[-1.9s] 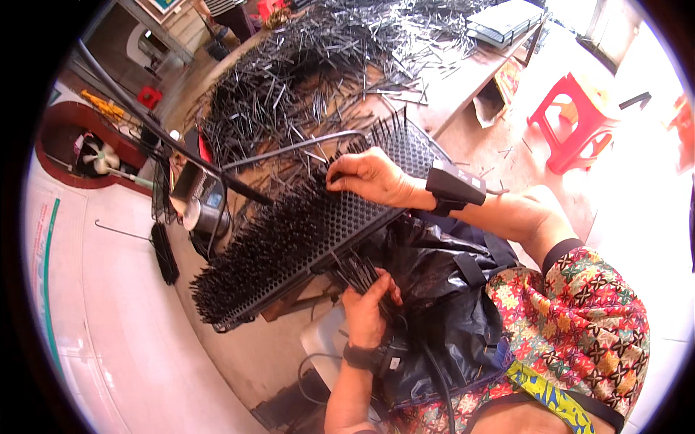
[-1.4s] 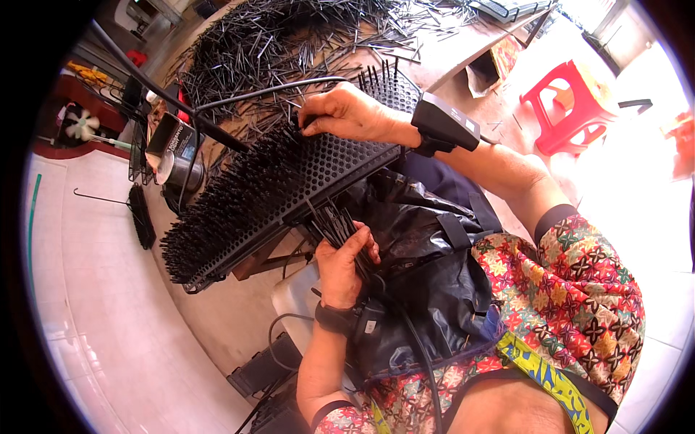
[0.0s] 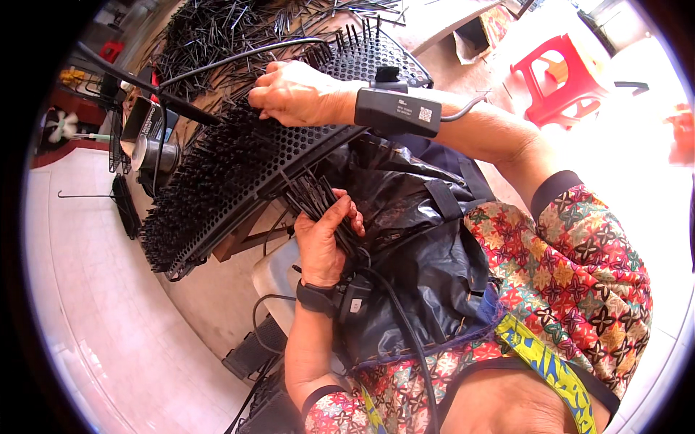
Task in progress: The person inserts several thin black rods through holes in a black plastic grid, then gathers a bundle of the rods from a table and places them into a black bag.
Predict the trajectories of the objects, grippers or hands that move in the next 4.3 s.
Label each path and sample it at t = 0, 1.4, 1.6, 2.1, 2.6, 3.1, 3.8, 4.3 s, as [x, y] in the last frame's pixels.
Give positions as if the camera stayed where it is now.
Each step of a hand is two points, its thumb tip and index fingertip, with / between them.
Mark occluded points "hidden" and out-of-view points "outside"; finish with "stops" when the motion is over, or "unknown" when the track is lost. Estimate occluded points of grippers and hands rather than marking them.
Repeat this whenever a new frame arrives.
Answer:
bundle of thin black rods: [318, 203] [308, 206] [320, 203] [304, 201] stops
small bunch of black rods: hidden [344, 182] [345, 182] [350, 181] [328, 91] [328, 86] [302, 92] [293, 93]
left hand: [345, 198]/[344, 193] [341, 198]/[336, 193] [349, 199]/[346, 191] [332, 196]/[334, 192] stops
right hand: [266, 115]/[263, 105] [340, 183]/[338, 179] [340, 183]/[333, 177] [339, 162]/[339, 158] [323, 64]/[327, 63] [324, 63]/[325, 58] [298, 82]/[298, 72] [289, 96]/[289, 85]

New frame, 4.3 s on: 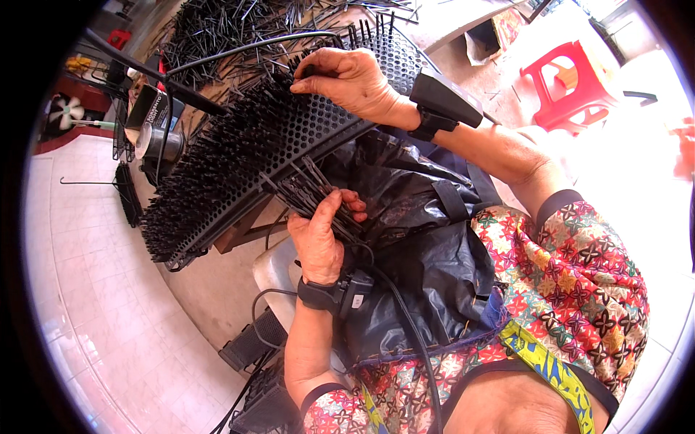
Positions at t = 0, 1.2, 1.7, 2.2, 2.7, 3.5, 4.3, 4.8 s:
small bunch of black rods: hidden hidden hidden [325, 134] [281, 111] hidden hidden hidden
right hand: [297, 90]/[297, 79] [275, 104]/[275, 91] [308, 130]/[305, 108] [316, 101]/[317, 102] [287, 105]/[283, 94] [277, 123]/[287, 109] [270, 121]/[269, 109] [275, 105]/[278, 99]

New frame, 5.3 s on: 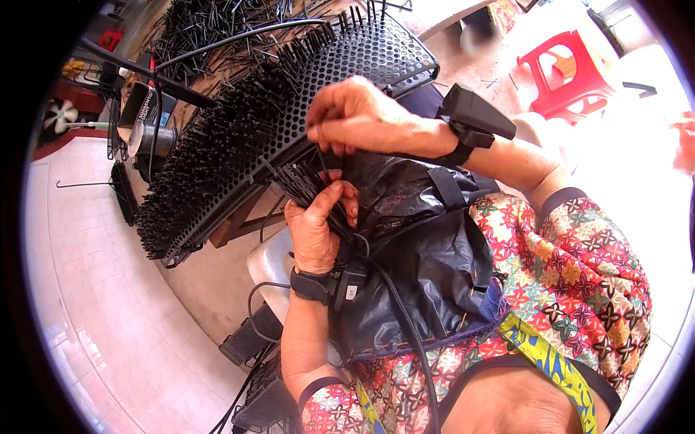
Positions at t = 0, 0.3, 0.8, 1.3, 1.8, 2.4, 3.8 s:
bundle of thin black rods: [307, 188] [308, 189] [307, 189] [308, 189] [303, 191] stops
thin black rod: [323, 163] [295, 86] [268, 56] hidden hidden hidden hidden
small bunch of black rods: hidden hidden hidden hidden [329, 151] [322, 113] hidden
left hand: [336, 183]/[337, 175] [337, 183]/[337, 175] [336, 184]/[338, 175] [340, 185]/[344, 178] [335, 182]/[333, 182] [316, 176]/[321, 180] [323, 177]/[326, 180]
right hand: [313, 129]/[310, 126] [299, 60]/[298, 49] [279, 85]/[277, 77] [313, 173]/[313, 161] [321, 115]/[323, 118] [323, 69]/[321, 74] [284, 109]/[277, 101]

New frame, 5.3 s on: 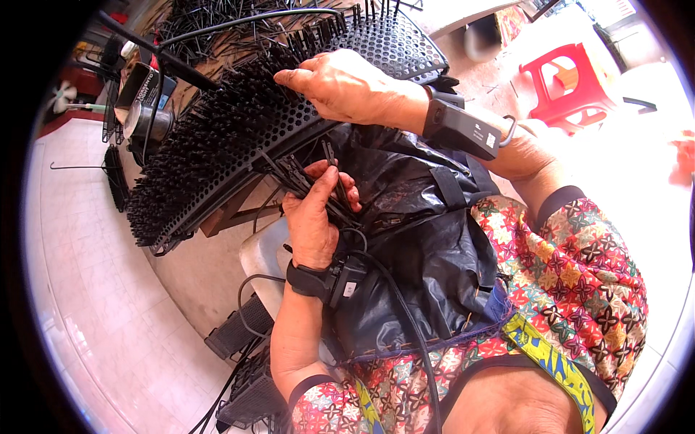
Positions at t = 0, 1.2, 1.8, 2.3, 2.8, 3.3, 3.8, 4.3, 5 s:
bundle of thin black rods: [302, 182] [296, 187] [312, 187] [322, 189] [321, 188] [328, 187] [313, 187] [308, 186] [295, 190]
small bunch of black rods: [332, 165] [336, 179] [293, 92] [283, 105] [296, 95] hidden hidden hidden hidden
small bunch of black rods: hidden hidden hidden hidden hidden hidden hidden [335, 173] [334, 134]
left hand: [331, 171]/[333, 165] [326, 170]/[328, 169] [343, 182]/[341, 178] [348, 183]/[350, 176] [347, 188]/[351, 178] [353, 189]/[356, 175] [337, 182]/[338, 179] [339, 180]/[335, 171] [319, 178]/[323, 176]
right hand: [306, 93]/[278, 80] [325, 141]/[326, 143] [301, 71]/[292, 62] [294, 79]/[284, 71] [304, 71]/[298, 66] [273, 107]/[284, 98] [290, 125]/[300, 104] [323, 160]/[324, 156] [335, 100]/[336, 100]

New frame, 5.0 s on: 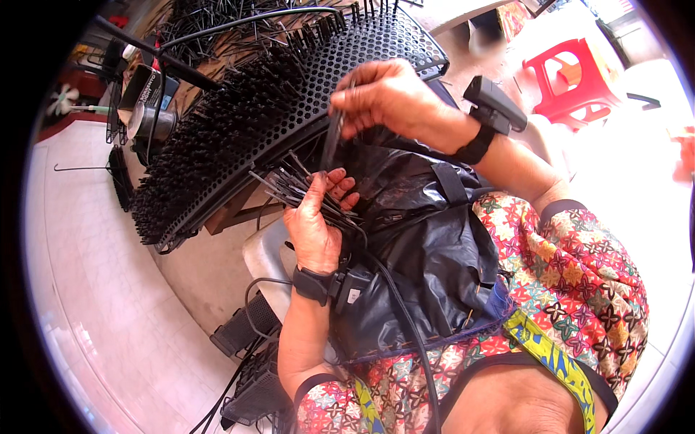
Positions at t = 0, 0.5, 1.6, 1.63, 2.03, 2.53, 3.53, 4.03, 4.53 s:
bundle of thin black rods: [298, 188] [300, 187] [300, 187] [301, 187] [303, 185] [304, 184] [335, 184] [351, 192] [335, 187]
small bunch of black rods: [335, 132] [288, 107] hidden hidden hidden hidden hidden hidden hidden
small bunch of black rods: hidden hidden hidden hidden hidden hidden [361, 175] [318, 84] [305, 78]
left hand: [320, 175]/[325, 174] [323, 176]/[328, 175] [322, 174]/[327, 172] [323, 174]/[328, 172] [324, 173]/[332, 170] [326, 171]/[333, 170] [359, 180]/[363, 175] [373, 193]/[381, 185] [356, 181]/[367, 178]
right hand: [335, 99]/[336, 98] [297, 82]/[294, 74] [264, 127]/[255, 117] [262, 127]/[254, 117] [254, 121]/[250, 111] [242, 123]/[233, 115] [345, 148]/[347, 148] [323, 51]/[323, 49] [308, 58]/[305, 51]

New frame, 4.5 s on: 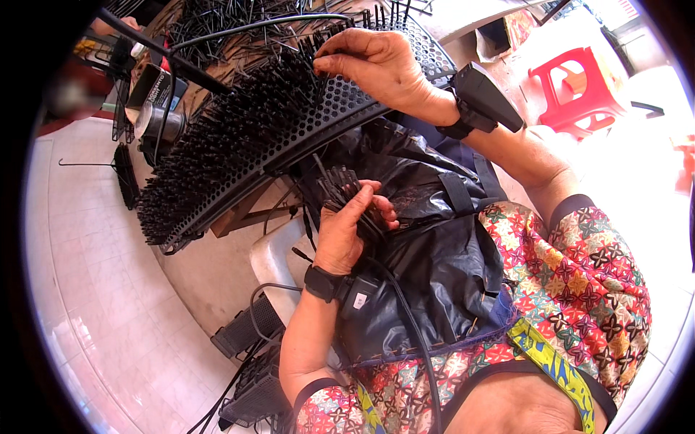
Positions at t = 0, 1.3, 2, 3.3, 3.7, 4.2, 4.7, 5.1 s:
bundle of thin black rods: [344, 193] [334, 189] [332, 186] [322, 190] stops
small bunch of black rods: hidden hidden hidden [335, 94] [307, 103] hidden hidden hidden
left hand: [366, 188]/[376, 186] [353, 185]/[365, 180] [352, 187]/[362, 182] [342, 179]/[352, 181] [342, 180]/[353, 181] [339, 176]/[351, 177] [344, 176]/[354, 174] [351, 177]/[358, 173]
right hand: [322, 64]/[319, 56] [320, 100]/[305, 80] [322, 118]/[300, 85] [343, 64]/[338, 58] [313, 96]/[308, 86] [293, 116]/[296, 106] [325, 167]/[327, 153] [350, 159]/[353, 159]

